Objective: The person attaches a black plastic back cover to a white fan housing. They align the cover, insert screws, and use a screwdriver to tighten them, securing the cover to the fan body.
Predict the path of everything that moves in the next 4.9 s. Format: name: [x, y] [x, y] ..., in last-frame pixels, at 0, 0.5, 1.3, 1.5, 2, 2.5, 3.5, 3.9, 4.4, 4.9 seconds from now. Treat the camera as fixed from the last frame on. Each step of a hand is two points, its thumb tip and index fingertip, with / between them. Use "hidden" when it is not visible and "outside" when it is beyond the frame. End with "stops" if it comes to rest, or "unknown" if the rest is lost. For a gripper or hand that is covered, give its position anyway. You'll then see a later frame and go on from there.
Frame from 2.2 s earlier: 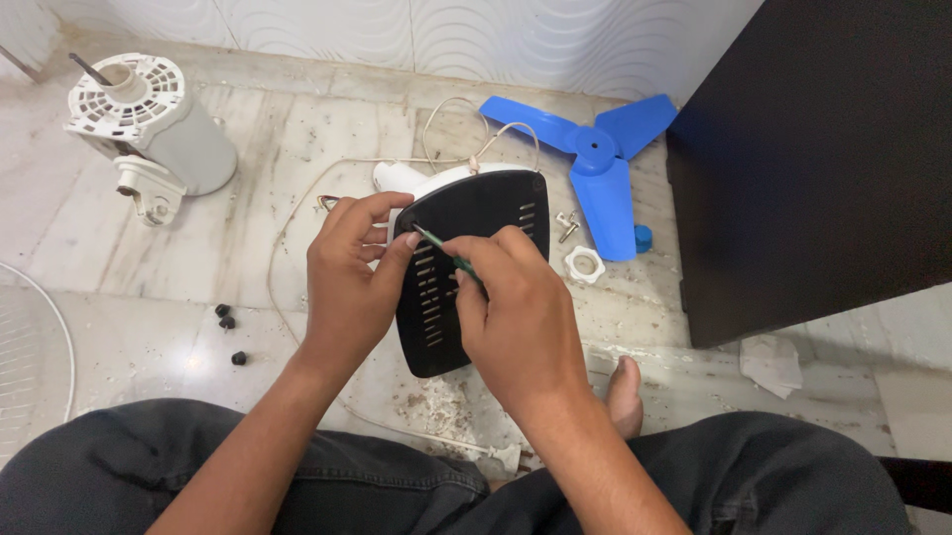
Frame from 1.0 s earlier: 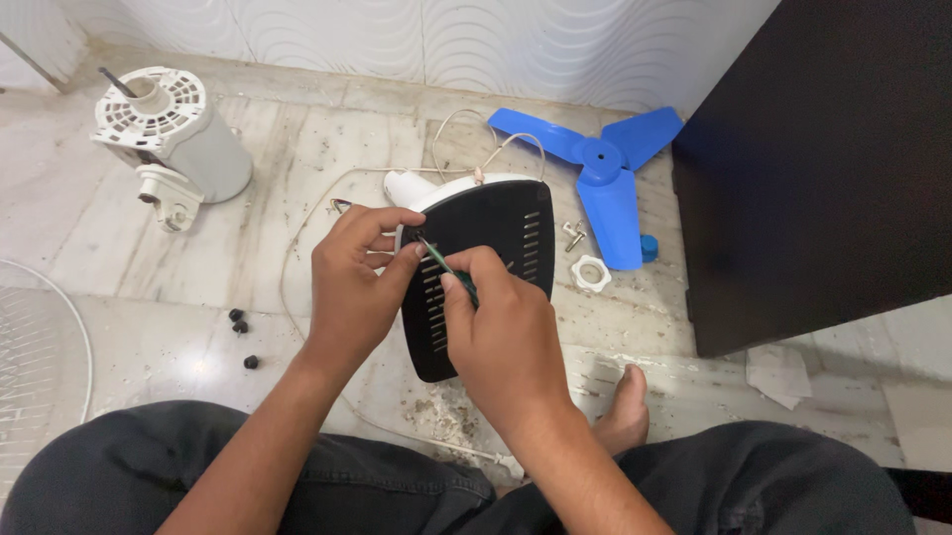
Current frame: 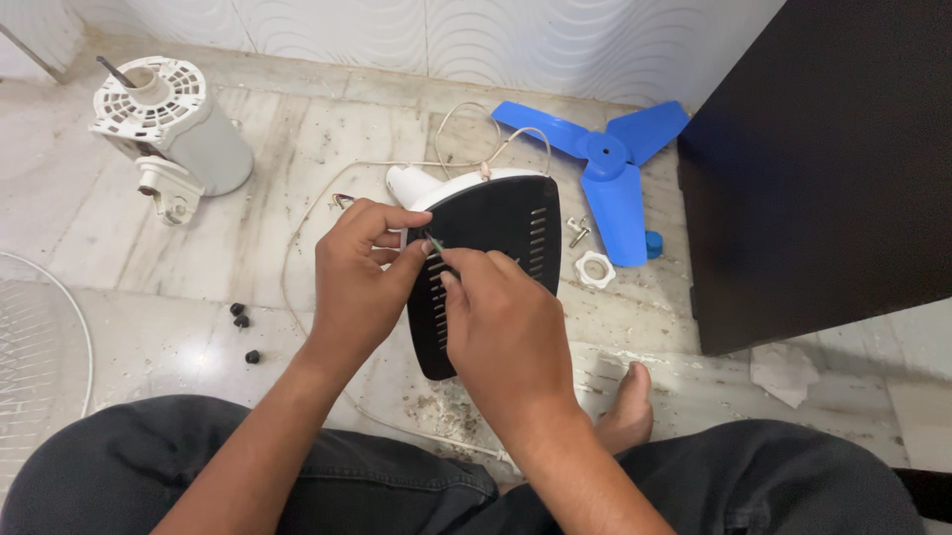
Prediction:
green-handled screwdriver: [440, 251] [445, 256] [446, 250] [451, 253] [475, 266] [464, 264] [450, 257] [454, 258] [453, 258] [441, 248]
right hand: [448, 279]/[446, 257] [454, 268]/[454, 269] [452, 265]/[454, 258] [459, 257]/[459, 261] [475, 279]/[469, 257] [467, 279]/[457, 252] [456, 279]/[453, 252] [455, 268]/[456, 257] [451, 278]/[451, 258] [452, 271]/[447, 252]

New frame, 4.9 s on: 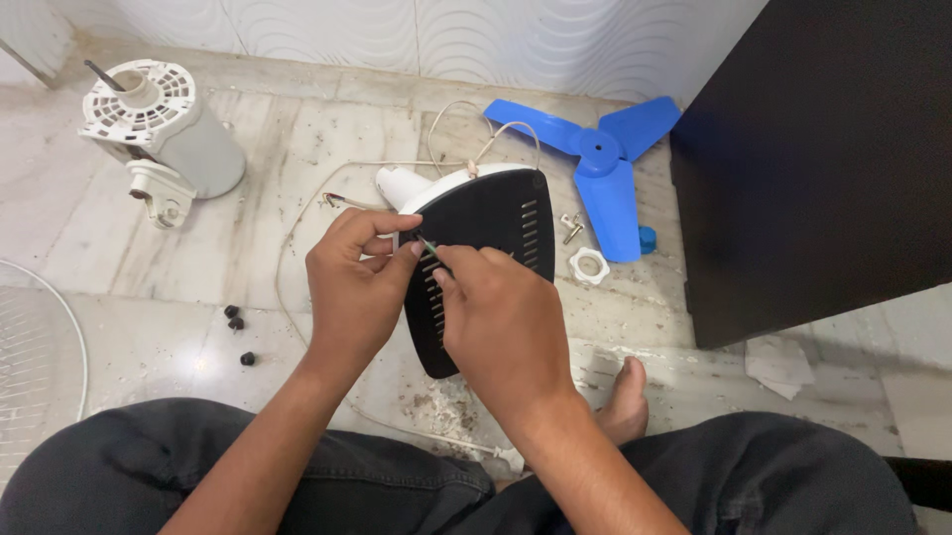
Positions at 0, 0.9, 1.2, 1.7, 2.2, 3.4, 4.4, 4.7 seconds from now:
green-handled screwdriver: [433, 250] [475, 262] [480, 250] [352, 295] [273, 327] [384, 283] [585, 185] [571, 189]
white fan base with black vented cover: [474, 265] [471, 267] [468, 267] [468, 267] [468, 267] [468, 267] [460, 277] [463, 288]
small black rubber foot: [248, 358] [248, 358] [248, 358] [248, 358] hidden hidden [555, 196] [539, 202]
left hand: [416, 243]/[418, 219] [411, 245]/[412, 215] [376, 245]/[378, 218] [199, 290]/[190, 266] [256, 355]/[256, 340] [353, 290]/[345, 300] [524, 191]/[536, 167] [516, 217]/[524, 184]
right hand: [444, 273]/[439, 254] [461, 267]/[467, 249] [469, 259]/[473, 235] [337, 324]/[354, 317] [262, 354]/[259, 348] [357, 314]/[360, 309] [561, 203]/[563, 196] [545, 207]/[543, 199]

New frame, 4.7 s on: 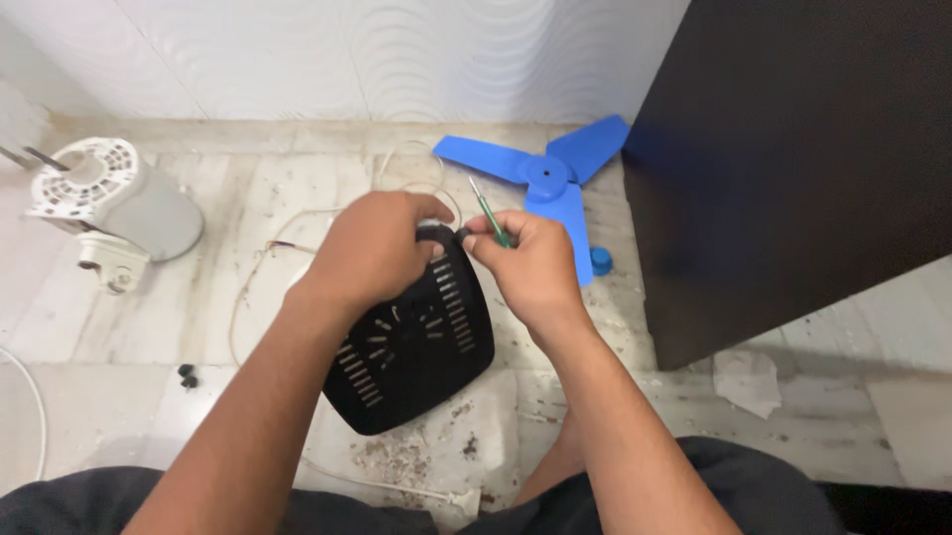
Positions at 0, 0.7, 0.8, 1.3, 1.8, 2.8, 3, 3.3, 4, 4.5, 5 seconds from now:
green-handled screwdriver: [492, 220] [471, 232] [468, 229] [472, 231] [467, 237] [471, 238] [475, 234] [480, 229] [484, 271] stops
small black rubber foot: [463, 235] [442, 245] [440, 247] [448, 250] [448, 254] hidden hidden hidden [448, 251] stops
left hand: [439, 252]/[445, 219] [433, 264]/[440, 231] [433, 265]/[441, 232] [433, 267]/[441, 232] [434, 266]/[442, 231] [441, 269]/[439, 231] [444, 268]/[445, 235] stops
right hand: [467, 240]/[467, 231] [448, 250]/[447, 236] [450, 251]/[450, 237] [457, 252]/[458, 239] [456, 256]/[457, 247] [452, 254]/[457, 251] [453, 252]/[465, 242] [449, 249]/[464, 246] [487, 282]/[489, 258] [481, 285]/[481, 264] [482, 284]/[481, 266]

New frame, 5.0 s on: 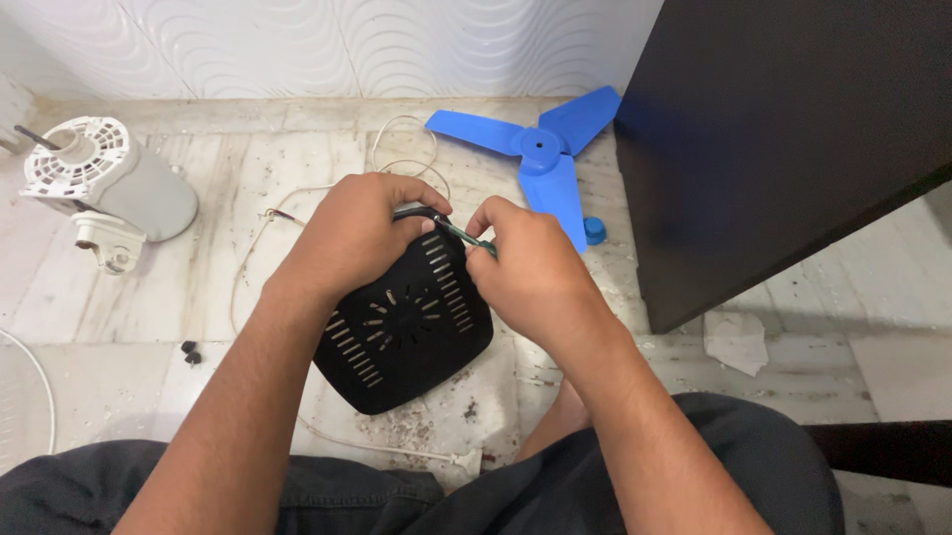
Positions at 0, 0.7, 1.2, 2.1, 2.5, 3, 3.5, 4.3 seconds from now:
right hand: [475, 252]/[474, 234] [459, 245]/[471, 227] [453, 248]/[466, 226] [470, 248]/[470, 236] [461, 251]/[468, 232] stops

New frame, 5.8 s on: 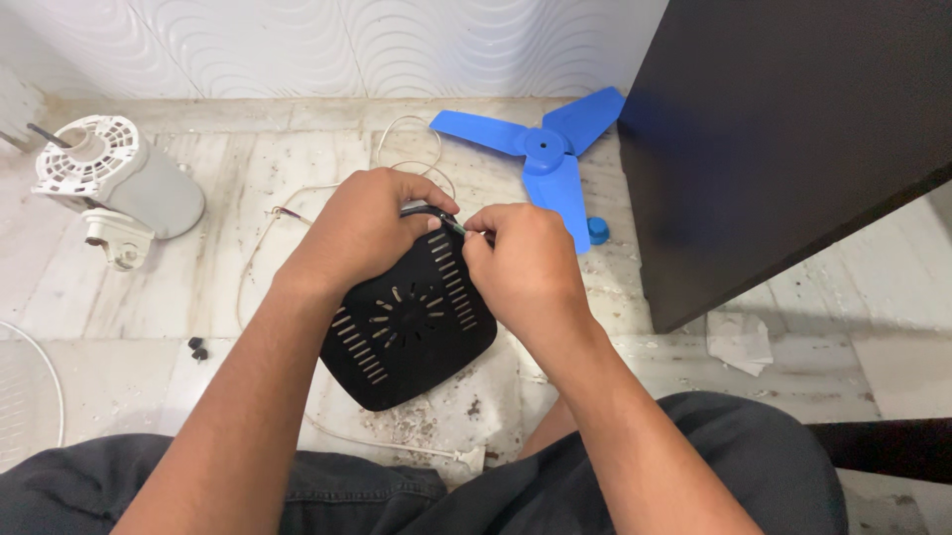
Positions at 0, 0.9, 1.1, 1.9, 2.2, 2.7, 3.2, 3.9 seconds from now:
right hand: [476, 234]/[470, 225] [475, 237]/[475, 219] [470, 232]/[473, 219] [476, 236]/[472, 220] [470, 225]/[479, 208] [482, 240]/[478, 233] [491, 235]/[486, 228] [481, 239]/[492, 243]

